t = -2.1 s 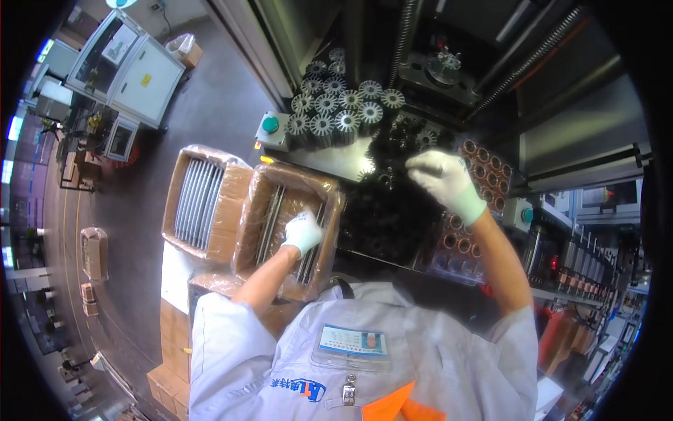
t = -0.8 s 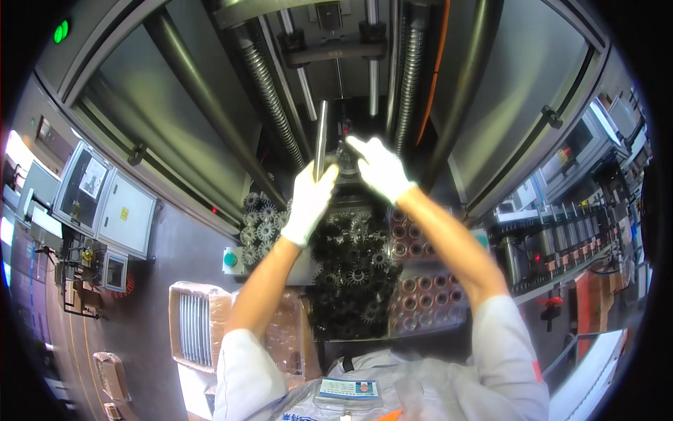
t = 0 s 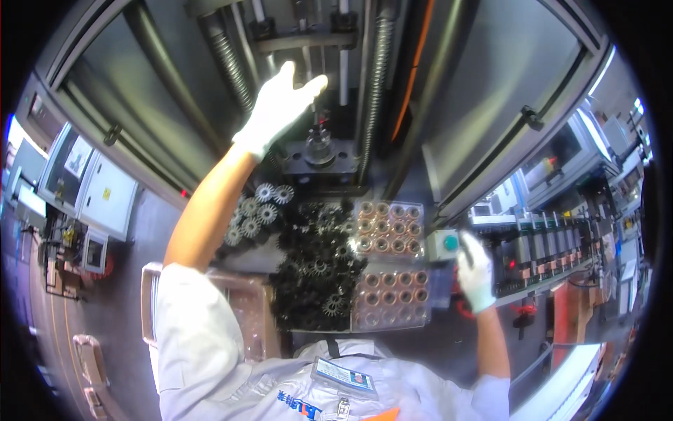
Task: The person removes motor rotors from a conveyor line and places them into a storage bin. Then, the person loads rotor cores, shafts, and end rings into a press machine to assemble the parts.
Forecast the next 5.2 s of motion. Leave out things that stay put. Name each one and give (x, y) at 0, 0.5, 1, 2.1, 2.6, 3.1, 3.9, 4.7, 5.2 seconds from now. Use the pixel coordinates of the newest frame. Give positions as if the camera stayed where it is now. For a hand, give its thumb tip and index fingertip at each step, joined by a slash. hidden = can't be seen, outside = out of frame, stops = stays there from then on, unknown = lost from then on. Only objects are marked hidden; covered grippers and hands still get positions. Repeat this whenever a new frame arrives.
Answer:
copper commutator: hidden hidden hidden hidden hidden hidden (381, 294) (347, 292) (287, 295)
left hand: (319, 86)/(295, 81) (210, 321)/(187, 307) (197, 325)/(198, 325) (272, 343)/(269, 342) (306, 333)/(307, 316) (358, 306)/(360, 297) (381, 296)/(380, 288) (341, 297)/(343, 288) (283, 302)/(285, 293)
right hand: (462, 252)/(463, 236) (461, 250)/(456, 238) (457, 246)/(458, 233) (455, 249)/(456, 237) (446, 257)/(450, 244) (423, 307)/(425, 296) (389, 312)/(395, 285) (378, 275)/(385, 248) (309, 171)/(331, 160)

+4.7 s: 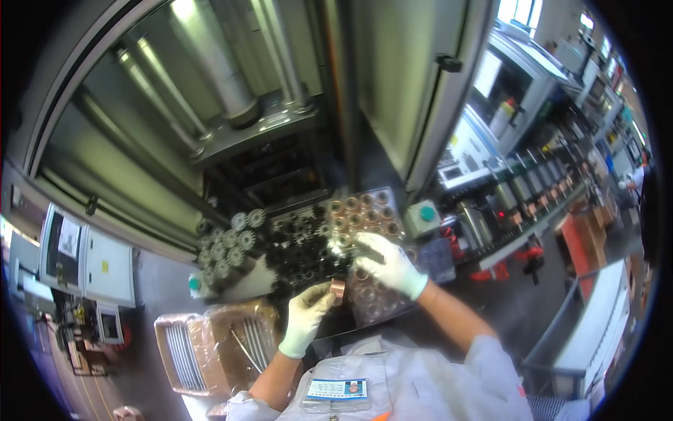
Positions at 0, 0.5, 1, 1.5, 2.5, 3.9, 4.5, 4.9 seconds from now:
slotted steel rotor core: hidden hidden hidden (282, 162) (485, 206) hidden hidden hidden
copper commutator: (336, 288) (280, 306) (281, 305) (270, 285) hidden hidden hidden hidden
black plastic end ring: hidden hidden hidden hidden hidden (274, 246) (288, 208) (272, 153)
slotted steel rotor core: hidden hidden hidden hidden hidden (208, 278) (218, 271) (224, 271)
left hand: (331, 294)/(332, 286) (278, 313)/(279, 305) (280, 313)/(279, 304) (264, 288)/(267, 285) (281, 175)/(274, 172) (225, 286)/(218, 270) (232, 284)/(227, 272) (228, 289)/(215, 281)
right hand: (359, 264)/(359, 236) (272, 187)/(291, 171) (269, 174)/(286, 158) (258, 160)/(272, 149) (474, 207)/(489, 198) (284, 260)/(287, 261) (289, 212)/(281, 203) (279, 147)/(273, 140)

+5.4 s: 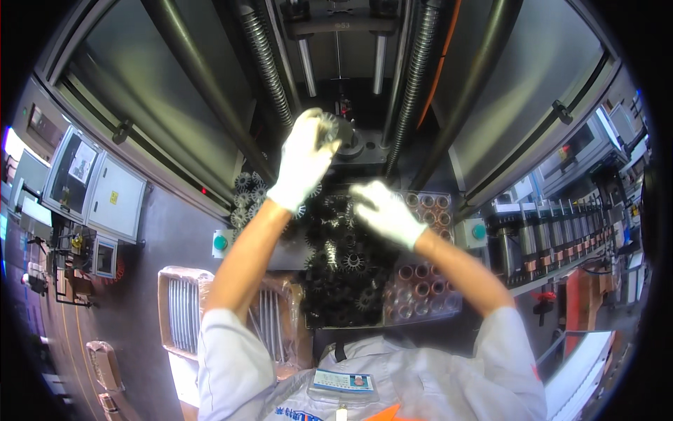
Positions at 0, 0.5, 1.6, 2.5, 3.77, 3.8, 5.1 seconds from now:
slotted steel rotor core: (327, 131) (345, 133) (346, 135) (346, 135) (346, 135) (346, 135) hidden
black plastic end ring: hidden (347, 236) (362, 186) (345, 127) (356, 130) (356, 130) hidden
steel shaft: hidden hidden (265, 331) (306, 156) (303, 61) (303, 61) hidden
copper commutator: hidden hidden hidden hidden (408, 290) (408, 290) (513, 263)
left hand: (335, 144)/(325, 130) (347, 142)/(342, 130) (280, 345)/(280, 345) (324, 181)/(325, 175) (395, 292)/(398, 273) (400, 298)/(403, 281) (511, 265)/(506, 263)
right hand: (359, 210)/(354, 190) (349, 255)/(348, 244) (366, 188)/(358, 177) (358, 132)/(347, 125) (476, 244)/(470, 230) (476, 244)/(469, 230) (570, 313)/(571, 313)

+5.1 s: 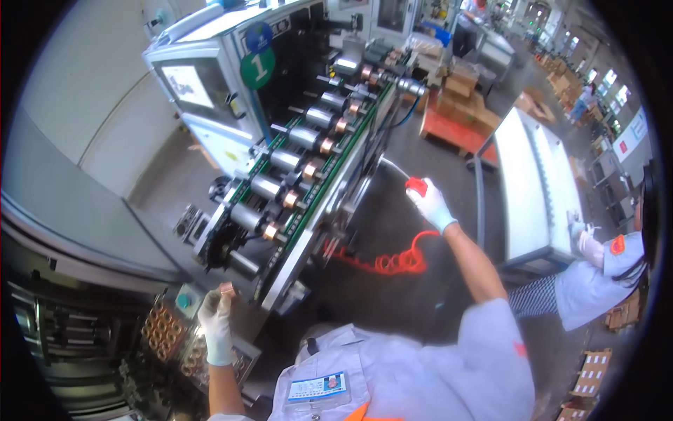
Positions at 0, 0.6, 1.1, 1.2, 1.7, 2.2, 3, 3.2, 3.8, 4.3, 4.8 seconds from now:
copper commutator: (226, 289) (299, 188) (340, 190) (344, 190) (356, 228) (332, 330) (306, 324) (293, 321) (213, 389) outside outside
red air blow gun: (414, 185) (443, 99) (429, 56) (418, 59) (457, 77) (367, 192) (407, 143) (357, 200) hidden hidden hidden
left hand: (226, 294)/(228, 291) (297, 198)/(295, 198) (339, 200)/(337, 203) (342, 198)/(337, 209) (354, 234)/(353, 237) (331, 332)/(329, 323) (305, 330)/(307, 325) (291, 327)/(292, 319) (221, 390)/(221, 379) outside/(195, 419) outside/(183, 417)
right hand: (405, 194)/(412, 188) (439, 103)/(441, 104) (425, 57)/(432, 59) (416, 61)/(419, 62) (453, 81)/(453, 80) (369, 206)/(370, 188) (401, 151)/(405, 144) (358, 207)/(352, 194) (254, 288)/(242, 269) (120, 334)/(112, 306) (107, 327)/(106, 306)

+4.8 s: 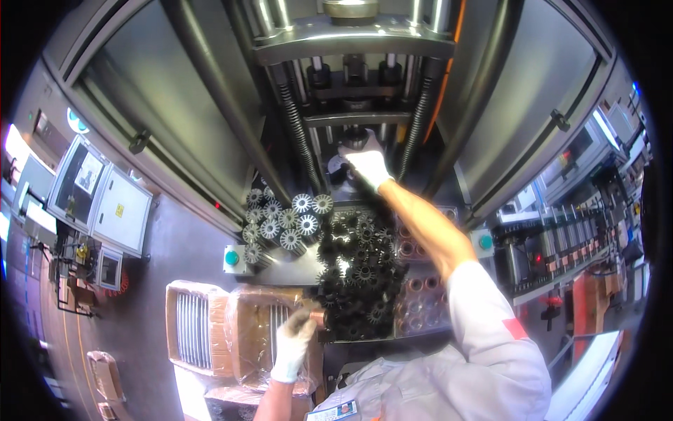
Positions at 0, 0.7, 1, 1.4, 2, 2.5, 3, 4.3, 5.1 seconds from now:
slotted steel rotor core: (357, 144) (523, 250) (527, 243) (532, 246) hidden hidden hidden hidden hidden
copper commutator: (317, 316) hidden hidden hidden (359, 175) hidden hidden hidden hidden
black plastic end ring: hidden hidden hidden hidden hidden (340, 233) (379, 200) (359, 150) hidden
slotted steel rotor core: hidden hidden hidden hidden (250, 254) (250, 254) (264, 262) (356, 121) (357, 153)
left hand: (317, 322)/(316, 311) (351, 173)/(348, 168) (351, 173)/(346, 165) (358, 189)/(351, 173) (228, 239)/(221, 223) (256, 267)/(249, 252) (263, 276)/(259, 264) (356, 139)/(351, 124) (288, 238)/(277, 230)
right hand: (341, 153)/(356, 139) (512, 255)/(525, 246) (518, 248)/(529, 242) (532, 246)/(542, 231) (373, 260)/(369, 243) (346, 241)/(344, 239) (381, 207)/(374, 194) (368, 256)/(367, 249) (366, 256)/(363, 243)

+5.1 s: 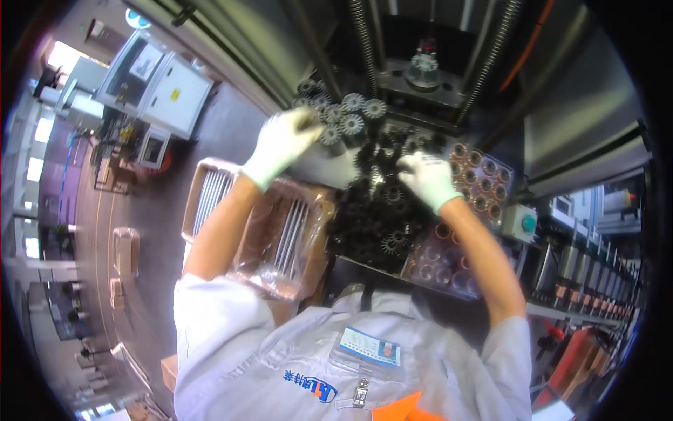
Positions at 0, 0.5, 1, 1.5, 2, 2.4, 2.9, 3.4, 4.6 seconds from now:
black plastic end ring: (405, 168) (398, 165) (415, 52) (417, 45) (423, 54) (423, 54) (423, 54) (423, 54) hidden
steel shaft: hidden (275, 224) (275, 235) (291, 146) (360, 82) outside outside outside hidden
left hand: (321, 132)/(313, 123) (294, 223)/(288, 213) (280, 250)/(283, 246) (308, 166)/(308, 152) (377, 109)/(377, 96) (438, 19)/(435, 13) outside (491, 162)/(493, 141) (572, 386)/(578, 383)
right hand: (399, 177)/(401, 163) (408, 174)/(408, 164) (431, 60)/(427, 50) (432, 50)/(421, 40) (437, 80)/(427, 56) (486, 165)/(484, 136) (505, 292)/(508, 281) (477, 307)/(478, 296) (526, 388)/(528, 383)

